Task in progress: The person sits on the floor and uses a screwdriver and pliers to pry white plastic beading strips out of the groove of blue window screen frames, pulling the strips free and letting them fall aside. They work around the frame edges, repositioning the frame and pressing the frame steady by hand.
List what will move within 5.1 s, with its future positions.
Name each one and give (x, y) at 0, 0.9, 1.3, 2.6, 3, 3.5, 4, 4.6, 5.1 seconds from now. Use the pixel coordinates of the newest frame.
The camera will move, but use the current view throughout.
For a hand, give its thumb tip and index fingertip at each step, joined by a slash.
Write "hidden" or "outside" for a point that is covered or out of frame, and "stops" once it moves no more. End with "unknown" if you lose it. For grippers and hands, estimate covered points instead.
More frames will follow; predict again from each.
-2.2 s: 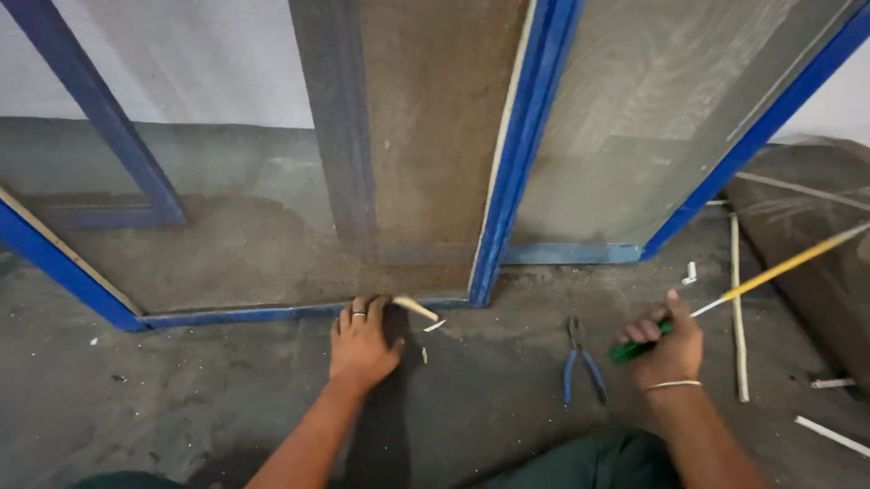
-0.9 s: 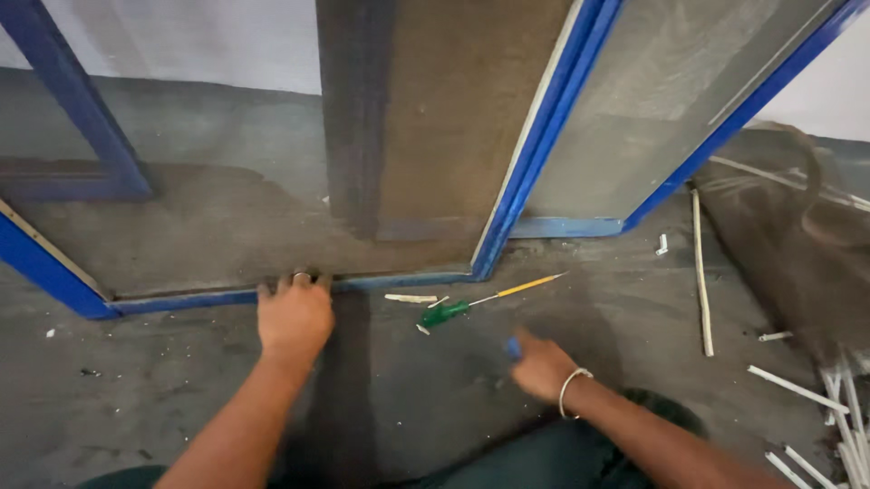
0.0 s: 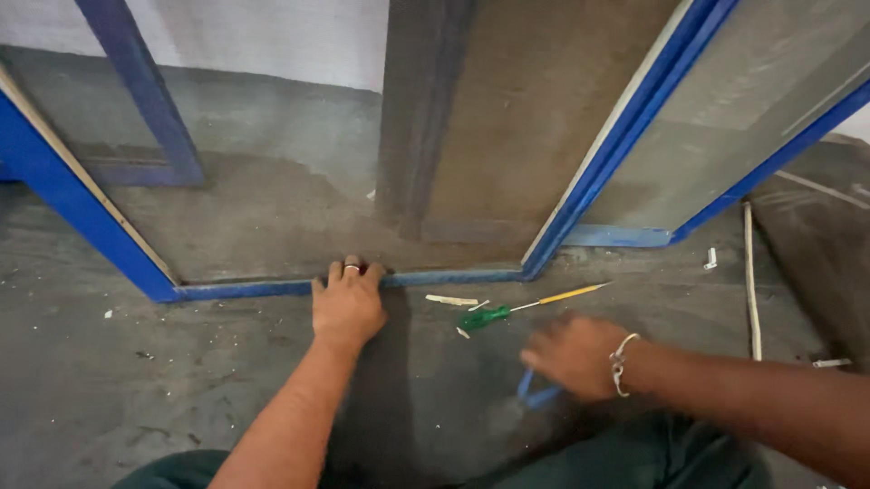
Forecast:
screwdriver with green handle and yellow shaft: (533, 304) (533, 304) (533, 304) (533, 304) (533, 304) (533, 304) (533, 304) (535, 315) (468, 314)
blue-handled pliers: (536, 380) (594, 334) (614, 378) (614, 378) (614, 378) (614, 378) (614, 378) (571, 371) (678, 289)
blue window frame with brown mesh screen: (347, 136) (342, 107) (335, 90) (409, 3) (521, 13) (434, 45) (394, 99) stops
left hand: (371, 304)/(376, 271) (375, 309)/(378, 268) (274, 216)/(219, 229) outside outside outside outside (488, 360)/(477, 322) (443, 269)/(451, 272)
right hand: (559, 360)/(551, 346) (624, 330)/(622, 319) (574, 335)/(590, 301) (610, 284)/(614, 253) (730, 257)/(699, 233) (461, 253)/(434, 244) (474, 317)/(473, 303) (562, 373)/(560, 350) (644, 282)/(638, 266)

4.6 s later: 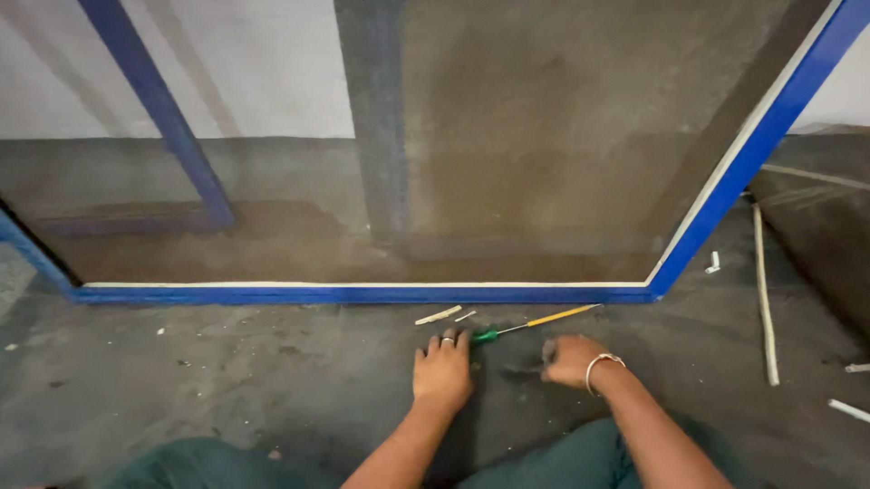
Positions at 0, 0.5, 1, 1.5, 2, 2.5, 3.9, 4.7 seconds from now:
screwdriver with green handle and yellow shaft: (527, 325) (441, 313) (494, 243) (502, 245) (501, 227) (524, 181) (530, 175) (527, 270)
blue-handled pliers: (541, 367) (625, 279) (618, 270) (613, 269) (625, 273) (801, 111) (579, 337) (591, 341)
left hand: (473, 364)/(462, 329) (395, 268)/(402, 271) (498, 166)/(494, 197) (520, 166)/(512, 197) (548, 170)/(528, 202) (552, 170)/(528, 202) (554, 169)/(538, 195) (563, 246)/(536, 264)
right hand: (549, 376)/(550, 356) (613, 281)/(611, 267) (603, 277)/(594, 267) (597, 276)/(588, 266) (614, 275)/(600, 273) (695, 134)/(677, 138) (572, 349)/(595, 330) (521, 267)/(511, 270)

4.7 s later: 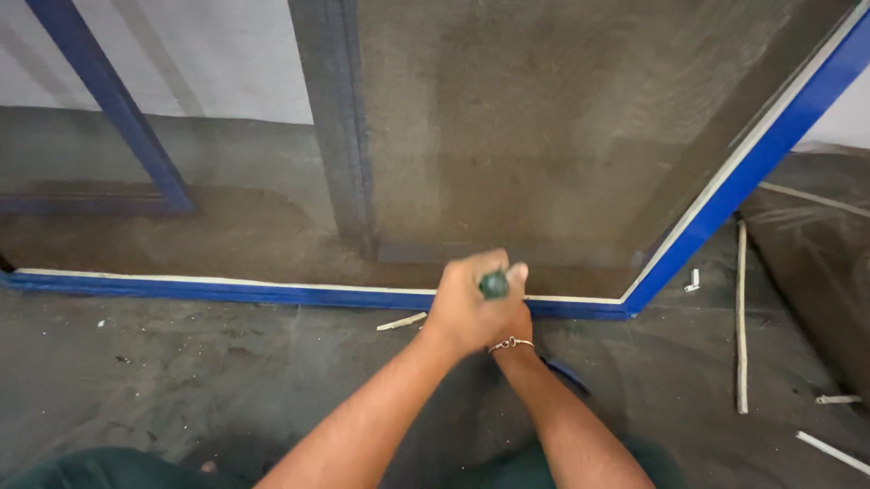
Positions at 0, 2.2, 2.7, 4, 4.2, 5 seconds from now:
screwdriver with green handle and yellow shaft: (493, 287) (504, 352) (526, 338) (534, 303) (545, 312) (516, 303)
blue window frame with brown mesh screen: (367, 136) (339, 118) (345, 121) (364, 147) (356, 150) (353, 144)
left hand: (527, 270)/(497, 287) (545, 398)/(555, 383) (442, 326)/(417, 309) (380, 301)/(386, 310) stops
right hand: (491, 279)/(481, 280) (521, 8)/outside (559, 373)/(552, 337) (577, 313)/(572, 303) (595, 330)/(585, 314) (549, 311)/(541, 302)

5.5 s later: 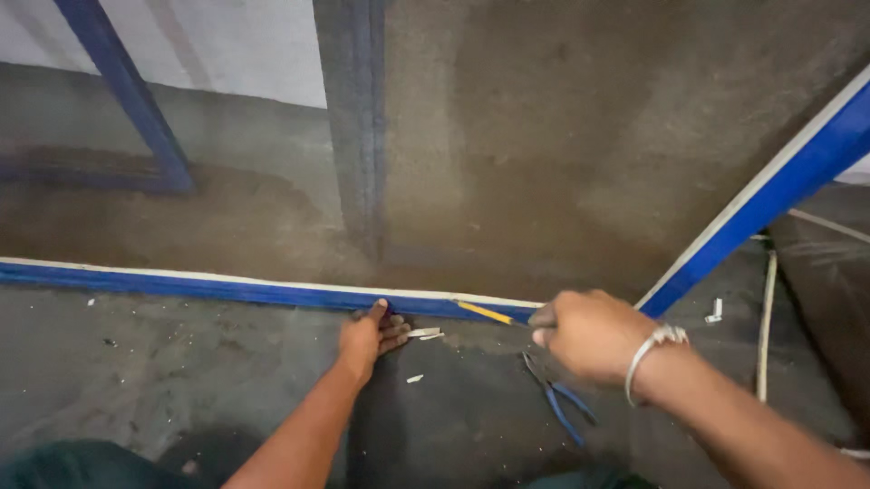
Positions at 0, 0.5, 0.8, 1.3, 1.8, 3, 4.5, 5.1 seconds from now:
screwdriver with green handle and yellow shaft: (508, 321) (537, 369) (547, 334) (544, 333) (538, 334) (473, 315) (358, 302) (354, 299)
blue window frame with brown mesh screen: (367, 136) (370, 117) (364, 122) (368, 139) (368, 146) (363, 141) (314, 133) (303, 124)
right hand: (543, 338)/(538, 329) (582, 397)/(564, 387) (596, 364)/(585, 341) (588, 359)/(582, 342) (570, 353)/(565, 338) (497, 326)/(516, 335) (380, 313)/(390, 312) (377, 311)/(390, 317)

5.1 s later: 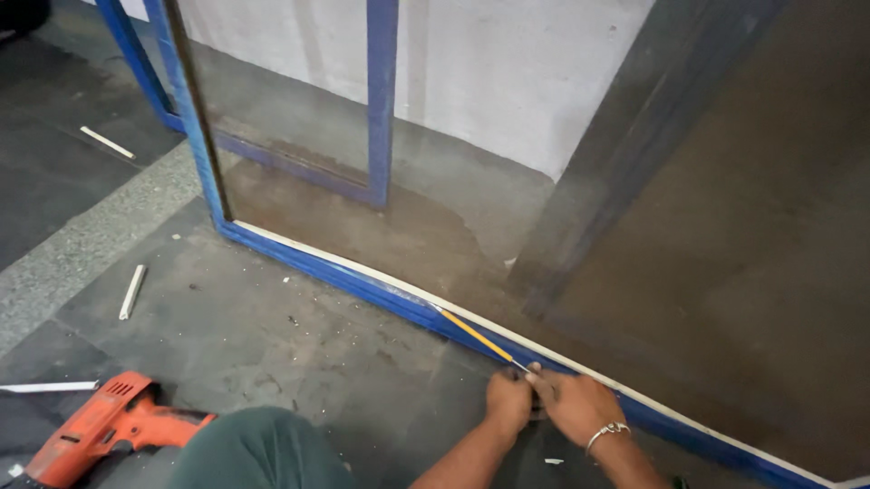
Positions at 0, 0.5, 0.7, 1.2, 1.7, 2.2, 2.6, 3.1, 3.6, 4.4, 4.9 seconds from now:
screwdriver with green handle and yellow shaft: (506, 356) (417, 307) (378, 290) (341, 262) (331, 264) (282, 230) (393, 303) outside outside outside outside
blue window frame with brown mesh screen: (523, 183) (505, 178) (481, 179) (457, 175) (467, 162) (460, 170) (481, 169) (565, 160) stops
long white beading strip: (476, 319) (476, 319) (476, 319) (476, 319) (476, 319) (476, 319) (476, 319) (443, 310) (497, 287) outside outside
left hand: (537, 361)/(539, 375) (378, 308)/(369, 313) (320, 260)/(321, 280) (326, 261)/(333, 271) (326, 261)/(333, 267) (326, 263)/(331, 271) (326, 263)/(306, 282) (369, 274)/(366, 277) (445, 237)/(443, 230) outside (504, 379)/(503, 356)
right hand: (531, 378)/(536, 386) (438, 333)/(448, 326) (400, 312)/(409, 303) (358, 278)/(365, 271) (351, 283)/(354, 270) (298, 237)/(307, 236) (417, 335)/(431, 331) outside outside outside outside

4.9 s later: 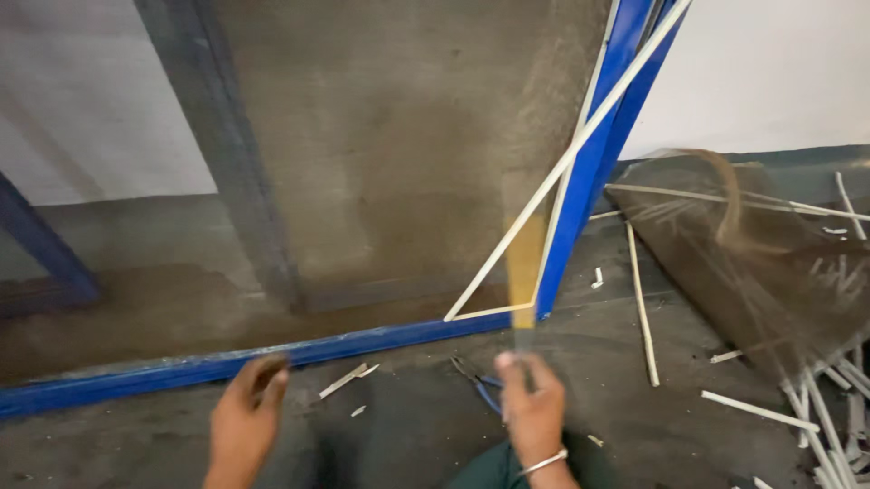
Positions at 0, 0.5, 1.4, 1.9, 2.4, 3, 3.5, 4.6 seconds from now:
screwdriver with green handle and yellow shaft: (523, 312) (378, 429) (530, 336) (541, 347) (334, 477) (512, 331) (511, 331) (504, 335)
long white beading strip: (560, 170) (560, 170) (247, 328) (604, 228) (232, 365) (228, 353) (223, 307) (443, 192)
left hand: (284, 376)/(280, 359) (192, 370)/(184, 360) (193, 309)/(204, 305) (537, 411)/(550, 394) (147, 438)/(175, 409) (156, 357)/(177, 358) (211, 311)/(224, 303) (455, 229)/(453, 212)
right hand: (509, 357)/(504, 363) (402, 454)/(414, 446) (509, 354)/(504, 371) (524, 361)/(502, 360) (375, 471)/(385, 463) (489, 355)/(483, 373) (495, 352)/(481, 372) (496, 354)/(474, 374)

